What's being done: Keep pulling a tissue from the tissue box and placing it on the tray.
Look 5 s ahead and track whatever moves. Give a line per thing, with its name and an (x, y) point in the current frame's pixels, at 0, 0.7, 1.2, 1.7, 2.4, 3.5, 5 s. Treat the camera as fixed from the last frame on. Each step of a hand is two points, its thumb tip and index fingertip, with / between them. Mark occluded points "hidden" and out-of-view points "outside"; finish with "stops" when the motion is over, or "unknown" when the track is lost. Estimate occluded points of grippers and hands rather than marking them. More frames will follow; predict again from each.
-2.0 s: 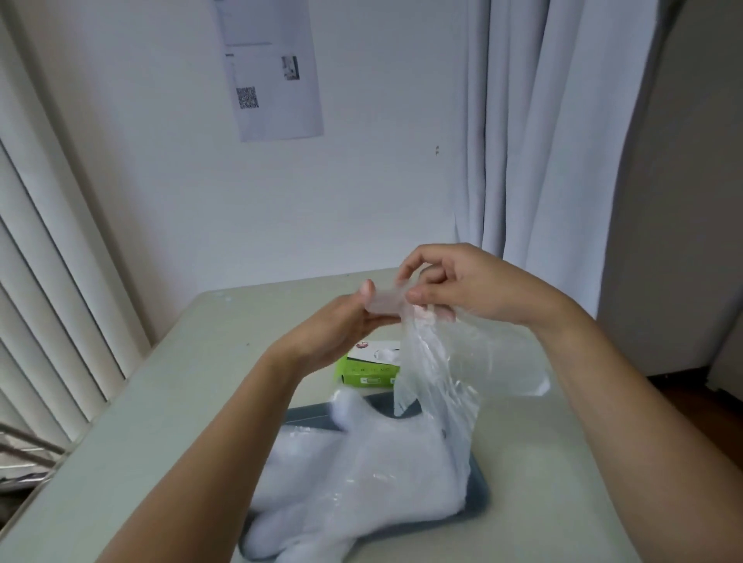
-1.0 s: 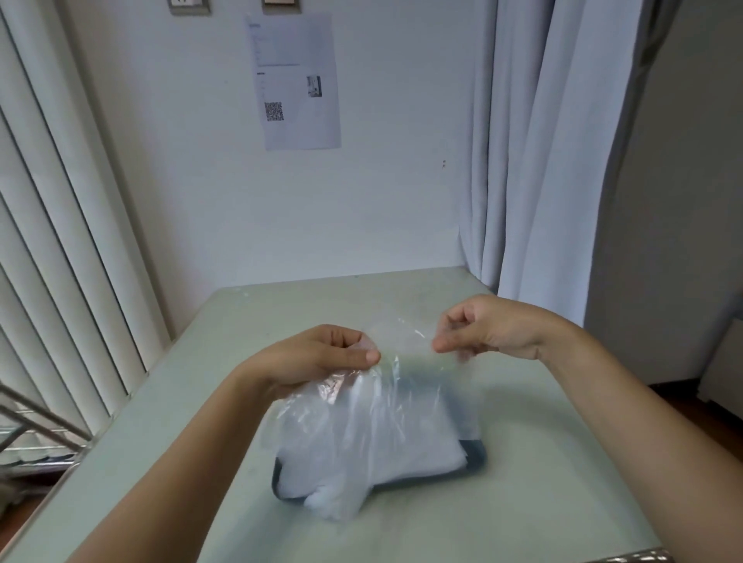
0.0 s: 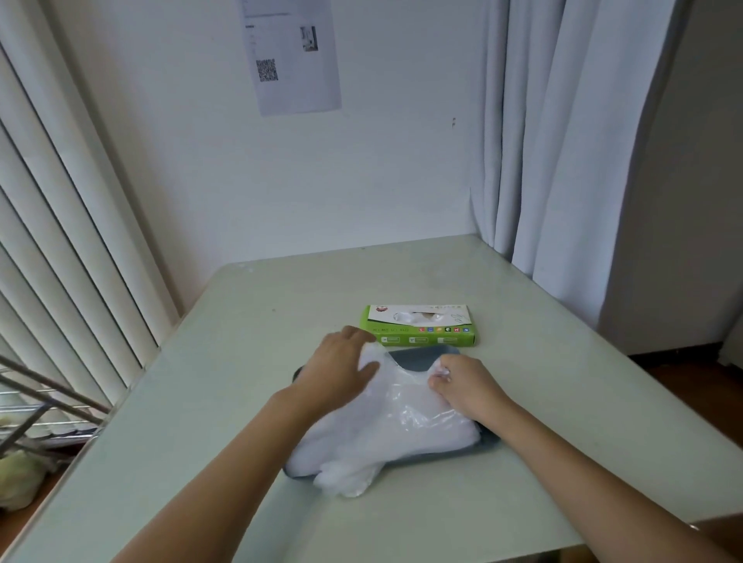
clear plastic glove: hidden hidden hidden (410, 317) (412, 318) (408, 318) (436, 288)
left hand: (376, 356)/(374, 328) (407, 407)/(387, 368) (379, 434)/(334, 385) (352, 333)/(333, 326) (404, 323)/(391, 307) (416, 332)/(397, 304) (415, 332)/(398, 303)
right hand: (437, 376)/(436, 383) (395, 397)/(383, 367) (404, 433)/(405, 374) (424, 330)/(426, 320) (427, 316)/(430, 324) (413, 322)/(409, 316) (468, 252)/(463, 256)

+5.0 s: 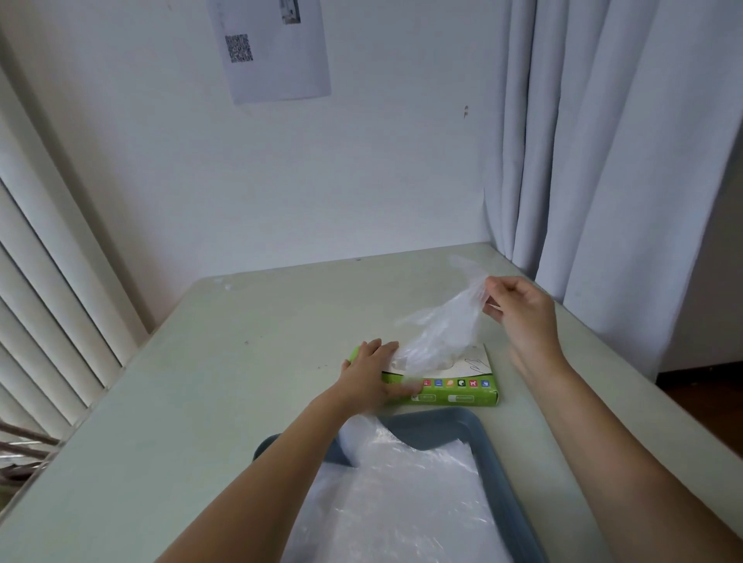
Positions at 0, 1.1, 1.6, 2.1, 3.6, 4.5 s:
clear plastic glove: (447, 329) (434, 321) (430, 329) (444, 322) (438, 325) (521, 439)
left hand: (419, 384)/(397, 340) (410, 316)/(410, 320) (394, 328)/(394, 328) (467, 324)/(439, 335) (394, 359)/(408, 356) (482, 359)/(473, 335)
right hand: (489, 282)/(484, 287) (474, 312)/(461, 322) (477, 312)/(470, 317) (458, 325)/(457, 322) (467, 306)/(461, 322) (491, 371)/(426, 325)

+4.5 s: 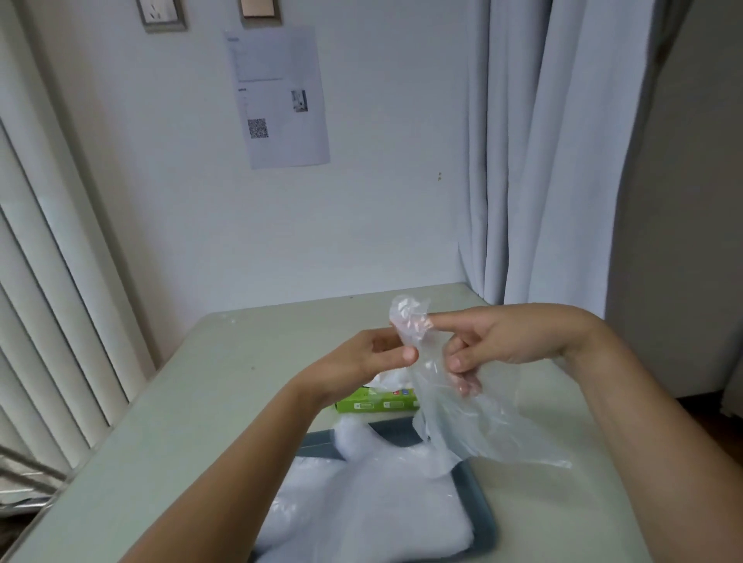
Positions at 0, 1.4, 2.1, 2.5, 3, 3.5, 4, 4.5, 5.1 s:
clear plastic glove: (459, 406) (357, 512) (365, 512) stops
clear plastic glove: (392, 380) (392, 380) (392, 380) (392, 380) (392, 380) (404, 353) (419, 343) (404, 438) (369, 555)
left hand: (431, 351)/(434, 345) (271, 439)/(260, 445) (397, 525)/(373, 447) (372, 557)/(324, 457) (340, 443)/(319, 413) (396, 402)/(383, 364) (379, 398)/(377, 370) (365, 283)/(404, 316) (376, 435)/(386, 398)
right hand: (443, 366)/(400, 337) (403, 467)/(414, 472) (381, 451)/(367, 419) (381, 511)/(399, 447) (425, 383)/(432, 385) (429, 360)/(435, 371) (432, 308)/(452, 319) (429, 340)/(446, 333) (390, 385)/(396, 379)

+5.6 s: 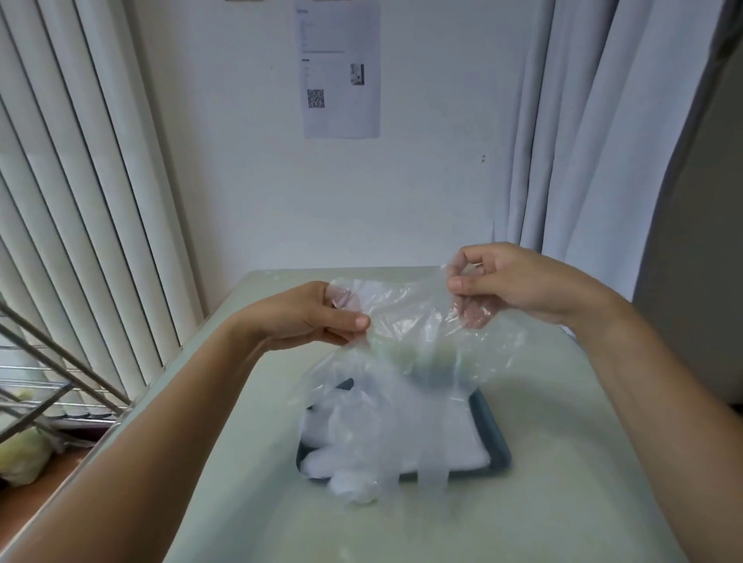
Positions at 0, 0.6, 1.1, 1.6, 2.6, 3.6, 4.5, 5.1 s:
clear plastic glove: (406, 360) (389, 426) (397, 435) stops
clear plastic glove: hidden (421, 332) (421, 332) (421, 332) (421, 332) (421, 321) (456, 324) (436, 378)
left hand: (367, 333)/(358, 331) (354, 389)/(357, 390) (368, 356)/(361, 345) (428, 460)/(406, 388) (388, 346)/(382, 338) (393, 346)/(386, 319) (450, 295)/(454, 287) (426, 326)/(427, 345)
right hand: (446, 287)/(450, 288) (446, 383)/(451, 393) (452, 404)/(459, 411) (419, 397)/(421, 360) (426, 347)/(410, 323) (427, 292)/(421, 303) (436, 268)/(429, 283) (471, 339)/(433, 333)

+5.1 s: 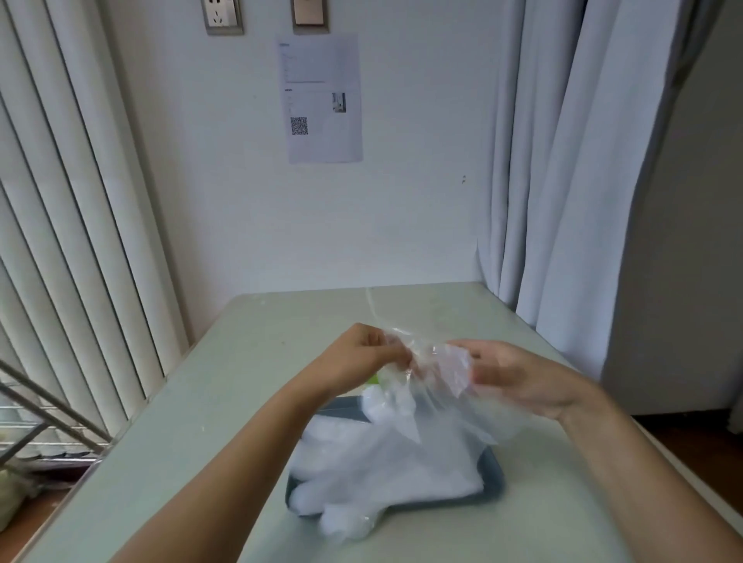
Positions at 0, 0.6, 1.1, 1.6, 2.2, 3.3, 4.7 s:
clear plastic glove: (424, 406) (450, 386) (457, 414) (391, 410) (381, 464) (392, 465) (392, 465)
left hand: (413, 351)/(415, 370) (307, 336)/(314, 326) (420, 362)/(425, 362) (364, 359)/(367, 375) (361, 404)/(348, 413) (408, 475)/(421, 436) (396, 461)/(385, 407)
right hand: (456, 365)/(420, 357) (432, 347)/(447, 346) (416, 355)/(424, 349) (431, 343)/(429, 357) (436, 419)/(437, 427) (443, 411)/(444, 398) (466, 483)/(435, 422)

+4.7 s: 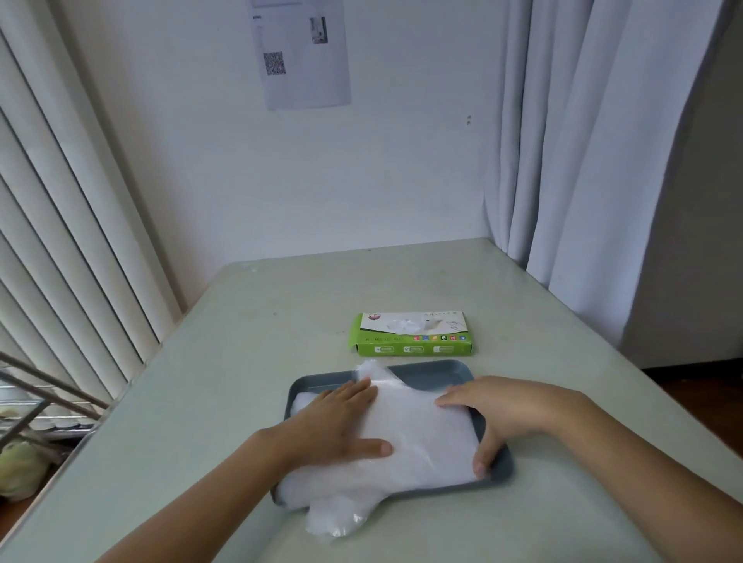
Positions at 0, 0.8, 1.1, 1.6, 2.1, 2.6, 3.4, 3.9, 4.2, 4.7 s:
clear plastic glove: (411, 324) (402, 317) (406, 318) (425, 291) (443, 306) (397, 329) (400, 379) (400, 358) (386, 376) (382, 438)
left hand: (393, 442)/(381, 382) (388, 328)/(387, 315) (390, 328)/(389, 306) (383, 322)/(387, 322) (455, 312)/(431, 244) (377, 313)/(389, 327) (342, 305)/(322, 274) (351, 326)/(360, 353) (359, 337)/(325, 355) (339, 387)/(327, 385)
right hand: (469, 464)/(436, 396) (411, 318)/(409, 322) (409, 298)/(408, 304) (450, 245)/(446, 254) (430, 249)/(427, 261) (432, 336)/(424, 282) (378, 308)/(411, 322) (394, 285)/(417, 322) (424, 331)/(454, 361) (432, 397)/(457, 412)

